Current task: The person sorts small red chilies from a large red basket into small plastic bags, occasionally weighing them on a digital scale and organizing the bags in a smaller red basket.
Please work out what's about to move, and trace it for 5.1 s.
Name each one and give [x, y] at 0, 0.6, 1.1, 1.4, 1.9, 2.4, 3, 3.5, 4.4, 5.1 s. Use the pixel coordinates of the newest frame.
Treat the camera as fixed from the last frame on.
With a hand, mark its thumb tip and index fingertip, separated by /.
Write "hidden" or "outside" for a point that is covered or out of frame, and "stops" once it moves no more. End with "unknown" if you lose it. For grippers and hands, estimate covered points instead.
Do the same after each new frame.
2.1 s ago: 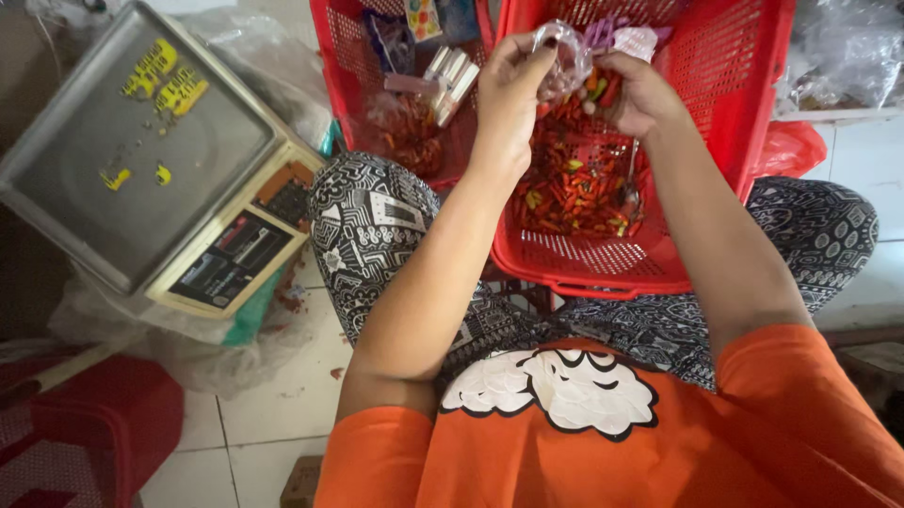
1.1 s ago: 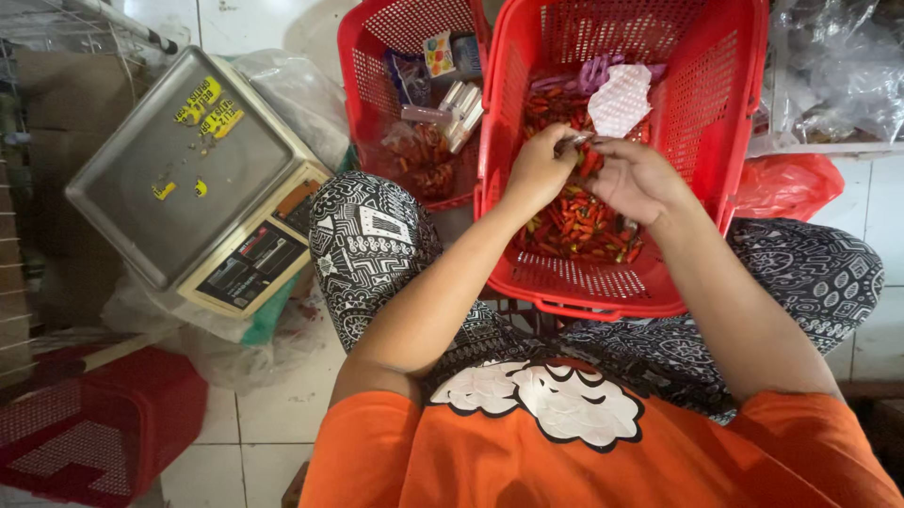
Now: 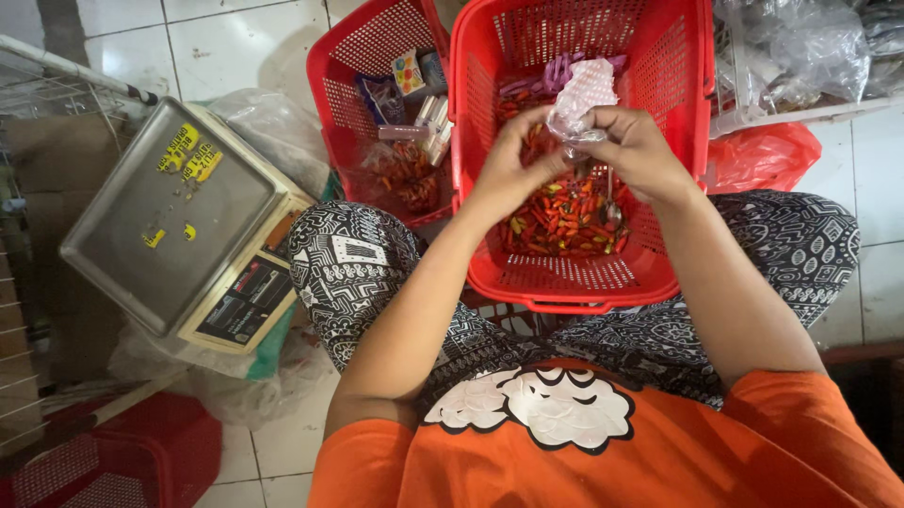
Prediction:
small clear plastic bag of chilies: [565, 152] [586, 160] [580, 176] [586, 184] [547, 126] [574, 88] [560, 56] [550, 61] [450, 120] [404, 134]
left hand: [569, 158]/[547, 111] [591, 188]/[582, 135] [569, 169]/[562, 142] [581, 181]/[577, 155] [536, 140]/[537, 115] [488, 89]/[489, 77] [414, 56]/[422, 42] [396, 62]/[400, 47] [442, 92]/[449, 92] [384, 92]/[385, 81]
right hand: [577, 145]/[568, 133] [628, 140]/[626, 119] [621, 126]/[619, 100] [654, 100]/[680, 79] [618, 138]/[604, 87] [597, 67]/[582, 70] [590, 41]/[583, 36] [584, 39]/[572, 40] [479, 62]/[468, 67] [418, 113]/[416, 100]

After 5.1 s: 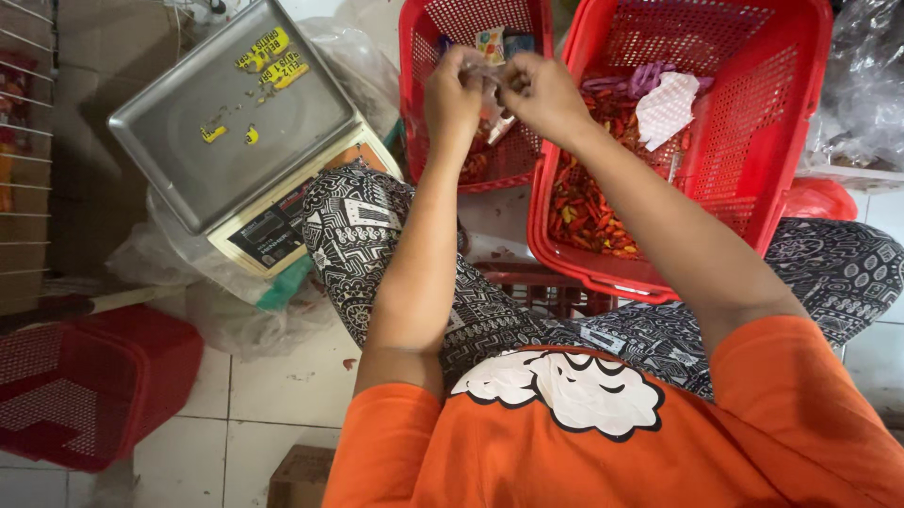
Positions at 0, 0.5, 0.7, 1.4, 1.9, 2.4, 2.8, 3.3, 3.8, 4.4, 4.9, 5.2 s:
small clear plastic bag of chilies: [483, 110] [458, 127] [461, 125] stops
roll of clear plastic bags: hidden hidden hidden hidden hidden [568, 17] [672, 99] [656, 118] [624, 135] [642, 112] [655, 100] [611, 95]
left hand: [476, 66]/[480, 56] [439, 87]/[438, 82] [445, 91]/[441, 86] [455, 106]/[453, 86] [453, 77]/[457, 70] [538, 60]/[546, 50] [648, 126]/[638, 128] [659, 105]/[663, 97] [638, 108]/[637, 92] [628, 104]/[631, 90] [608, 90]/[613, 79] [588, 77]/[597, 66]
right hand: [503, 94]/[504, 81] [634, 143]/[626, 119] [651, 144]/[647, 121] [612, 149]/[639, 87] [617, 150]/[644, 81] [661, 123]/[723, 48] [680, 121]/[673, 113] [658, 134]/[672, 136] [670, 133]/[668, 126] [715, 110]/[710, 111] [758, 96]/[753, 97] [771, 94]/[766, 95]

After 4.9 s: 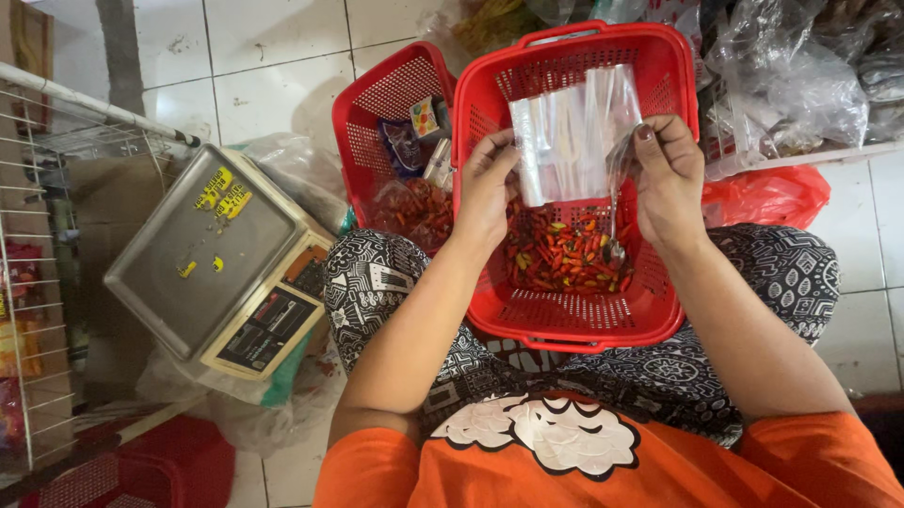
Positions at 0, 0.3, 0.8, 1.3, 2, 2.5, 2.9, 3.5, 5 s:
roll of clear plastic bags: [565, 143] [525, 148] [478, 154] [527, 164] [525, 157] [562, 167] [559, 186] [634, 160] [527, 164]
crumpled clear plastic bag: [798, 78] [798, 78] [798, 78] [798, 78] [798, 78] [798, 78] [798, 78] [795, 82] [565, 115]
small rolled clear plastic bag: hidden [620, 109] [592, 128] [568, 154] [550, 186] [538, 208] [542, 219] [626, 196] [550, 227]
left hand: [515, 150]/[518, 137] [495, 142]/[501, 129] [476, 142]/[492, 136] [509, 138]/[532, 137] [520, 156]/[532, 138] [530, 169]/[530, 154] [533, 184]/[539, 163] [642, 148]/[646, 145] [496, 140]/[522, 134]
right hand: [643, 129]/[640, 130] [654, 125]/[651, 127] [651, 131]/[646, 128] [583, 168]/[575, 158] [535, 200]/[528, 178] [561, 195]/[553, 177] [571, 211]/[568, 197] [737, 112]/[738, 102] [632, 131]/[628, 110]

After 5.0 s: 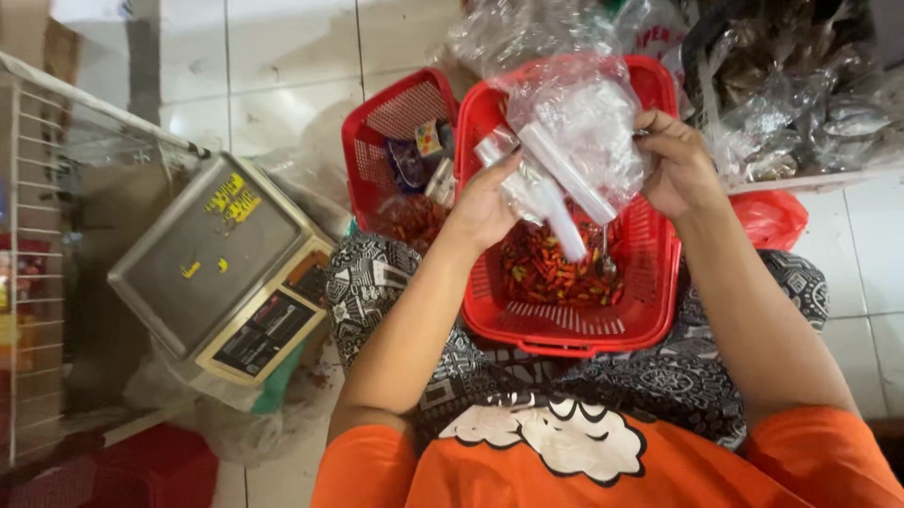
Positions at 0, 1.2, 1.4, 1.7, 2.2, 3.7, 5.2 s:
roll of clear plastic bags: [544, 172] [517, 185] [531, 193] [528, 180] [529, 212] [543, 208] [547, 194]
crumpled clear plastic bag: [582, 127] [553, 151] [563, 151] [564, 141] [512, 145] stops
small rolled clear plastic bag: [565, 230] [569, 277] stops
left hand: [516, 149]/[540, 145] [513, 165]/[524, 158] [529, 180]/[530, 169] [522, 181]/[528, 176] [525, 218]/[530, 211] [393, 202]/[382, 191] [381, 199]/[384, 188]
right hand: [640, 144]/[637, 125] [595, 201]/[576, 151] [627, 177]/[589, 155] [583, 177]/[576, 158] [540, 217]/[530, 196] [557, 189]/[549, 184] [576, 179]/[568, 176]

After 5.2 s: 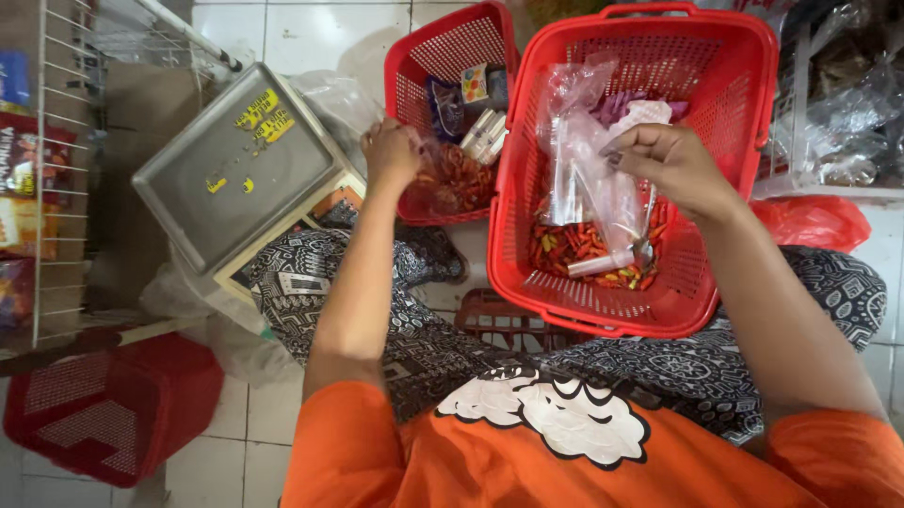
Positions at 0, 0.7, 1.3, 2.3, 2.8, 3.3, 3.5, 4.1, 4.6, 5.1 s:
small clear plastic bag of chilies: [444, 168] [614, 171] [484, 154] hidden hidden hidden hidden hidden hidden hidden
roll of clear plastic bags: [590, 176] [601, 158] [619, 156] [643, 166] [621, 191] [602, 192] [583, 170] [527, 106] [529, 98] [528, 89]
small rolled clear plastic bag: [600, 262] [600, 262] [600, 262] [600, 262] [600, 262] [600, 262] [600, 262] [600, 262] [571, 271] [563, 245]
left hand: [416, 155]/[420, 145] [531, 67]/[536, 62] [441, 95]/[437, 95] [671, 324]/[692, 303] [715, 385]/[734, 353] [709, 367]/[731, 317] [675, 252]/[683, 199] [540, 111]/[523, 110] [533, 103]/[524, 104] [530, 98]/[524, 93]
right hand: [625, 164]/[616, 160] [623, 139]/[619, 131] [635, 121]/[638, 118] [668, 137]/[659, 139] [653, 155]/[651, 151] [634, 162]/[631, 159] [621, 180]/[614, 176] [592, 271]/[586, 266] [599, 282]/[598, 272] [592, 259]/[601, 260]

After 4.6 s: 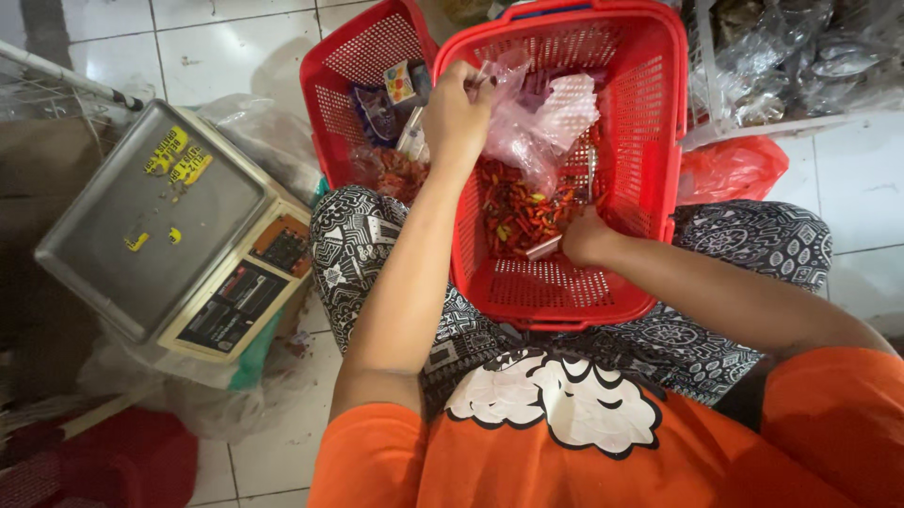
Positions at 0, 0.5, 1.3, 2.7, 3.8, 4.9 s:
roll of clear plastic bags: [483, 79] [480, 70] [533, 96] [475, 66] hidden hidden
crumpled clear plastic bag: [518, 124] [518, 124] [518, 124] [518, 124] [518, 124] [550, 93]
small rolled clear plastic bag: [547, 247] [537, 222] [572, 122] [575, 81] [571, 119] [480, 76]
left hand: [488, 84]/[479, 87] [485, 79]/[477, 75] [523, 82]/[532, 78] [502, 67]/[455, 46] [565, 122]/[564, 110] [459, 66]/[447, 55]
right hand: [573, 253]/[570, 243] [564, 231]/[572, 230] [564, 141]/[559, 133] [619, 81]/[627, 80] [592, 98]/[604, 86] [555, 155]/[549, 127]

